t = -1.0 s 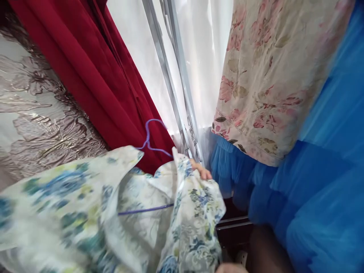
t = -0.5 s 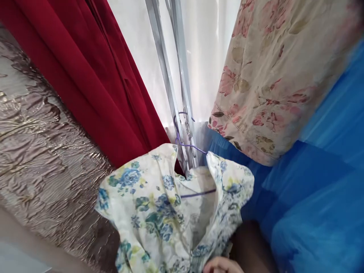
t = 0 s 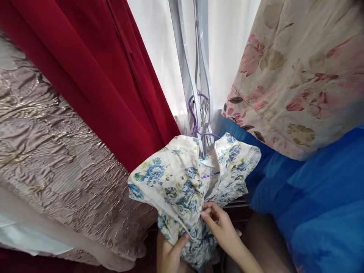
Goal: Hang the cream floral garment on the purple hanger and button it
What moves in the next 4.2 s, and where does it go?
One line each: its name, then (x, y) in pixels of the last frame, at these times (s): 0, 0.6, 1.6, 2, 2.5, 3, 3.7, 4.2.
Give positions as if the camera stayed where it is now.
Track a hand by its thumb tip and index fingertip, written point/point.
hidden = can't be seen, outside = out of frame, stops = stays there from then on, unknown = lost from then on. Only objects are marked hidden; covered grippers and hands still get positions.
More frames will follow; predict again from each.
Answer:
cream garment with blue flowers: (192, 193) (194, 187) (205, 201) (202, 201) (203, 196) (221, 220) (282, 249) (230, 211)
left hand: (184, 230)/(176, 214) (203, 228)/(200, 221) (194, 202)/(192, 189) (197, 152)/(199, 154) (129, 164)/(130, 164) (199, 213)/(204, 210) (238, 253)/(236, 237) (185, 236)/(183, 243)
right hand: (203, 212)/(202, 211) (204, 225)/(209, 236) (203, 161)/(201, 168) (201, 162)/(205, 169) (211, 223)/(215, 229) (227, 247)/(224, 231) (271, 196)/(273, 202) (238, 142)/(236, 146)

